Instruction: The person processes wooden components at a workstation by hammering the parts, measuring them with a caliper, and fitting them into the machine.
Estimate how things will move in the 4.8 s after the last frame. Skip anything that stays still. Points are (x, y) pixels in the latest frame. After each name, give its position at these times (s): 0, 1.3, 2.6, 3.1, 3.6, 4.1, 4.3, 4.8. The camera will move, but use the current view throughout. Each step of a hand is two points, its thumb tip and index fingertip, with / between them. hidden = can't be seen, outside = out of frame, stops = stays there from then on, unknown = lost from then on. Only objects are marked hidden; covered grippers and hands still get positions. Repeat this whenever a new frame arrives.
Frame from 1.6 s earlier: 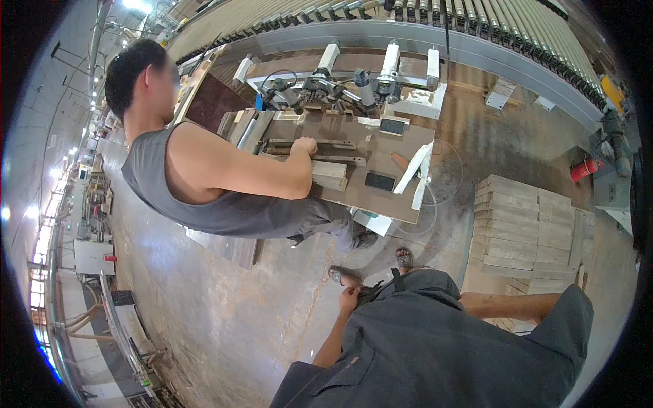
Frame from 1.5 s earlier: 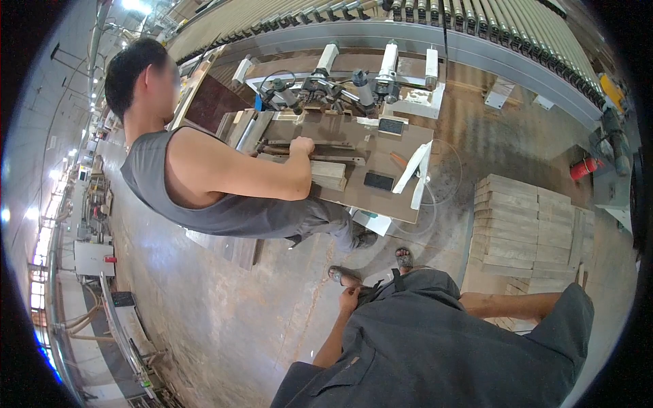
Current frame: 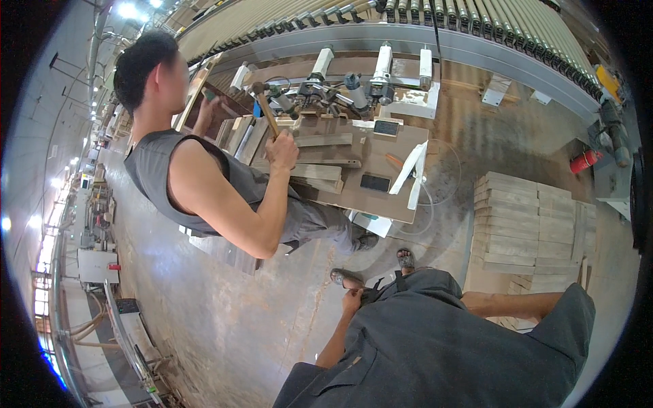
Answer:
wooden-handled hammer: (268, 112) (286, 99) (274, 79) (273, 77) (272, 79) (273, 79) (270, 81) (290, 125)

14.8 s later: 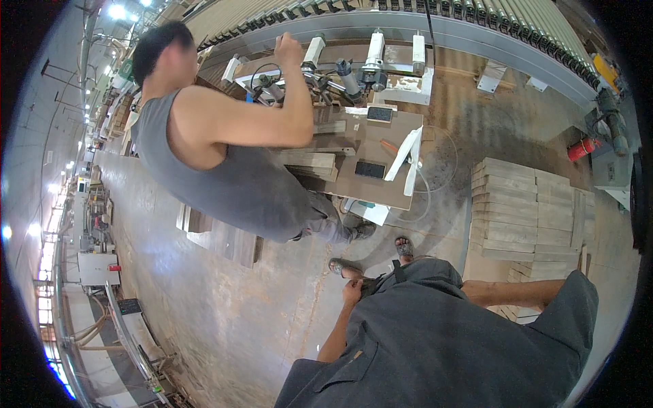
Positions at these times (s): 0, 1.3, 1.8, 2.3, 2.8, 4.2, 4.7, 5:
narrow wooden slat: hidden (280, 122) (236, 122) (266, 110) (283, 102) (278, 77) stops
metal caliper: hidden hidden hidden hidden (327, 229) (295, 24) stops
right hand: (462, 308)/(462, 301) (441, 325)/(440, 318) (437, 328)/(439, 319) (406, 290)/(413, 284) (410, 286)/(415, 283) (423, 272)/(427, 270) stops

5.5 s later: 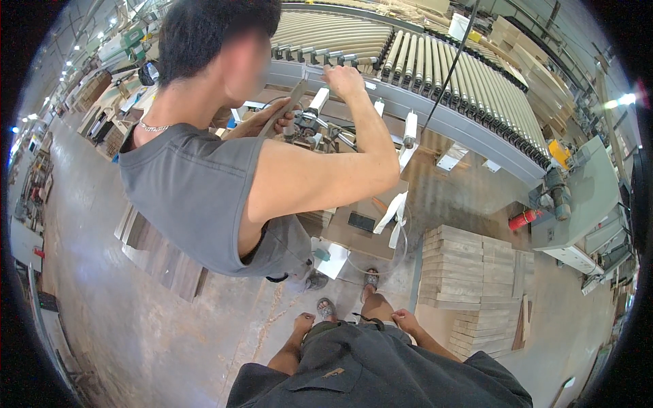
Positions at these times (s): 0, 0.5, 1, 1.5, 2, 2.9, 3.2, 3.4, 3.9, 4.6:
metal caliper: (321, 72) (322, 72) (320, 74) (319, 74) (319, 71) (319, 71) (319, 69) (321, 73) (322, 76) (305, 203)

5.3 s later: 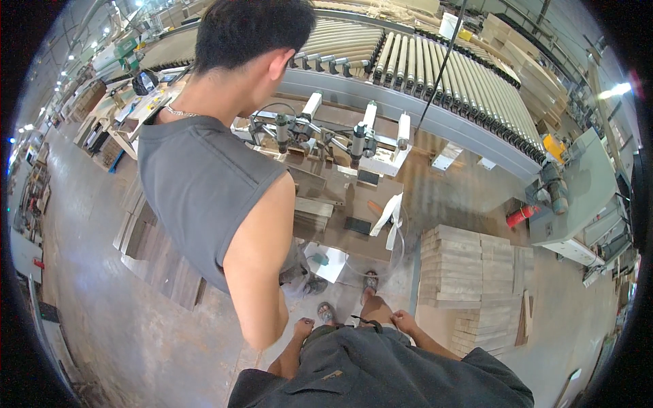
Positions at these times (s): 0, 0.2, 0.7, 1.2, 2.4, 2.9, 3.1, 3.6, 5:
wooden-handled hammer: hidden hidden hidden hidden (299, 130) (297, 96) (290, 98) (279, 96) (281, 97)
left hand: (314, 320)/(312, 322) (314, 320)/(312, 322) (311, 320)/(310, 321) (313, 321)/(311, 322) (310, 323)/(308, 323) (313, 317)/(311, 318) (317, 315)/(314, 316) (336, 309)/(331, 309) (339, 315)/(335, 315)

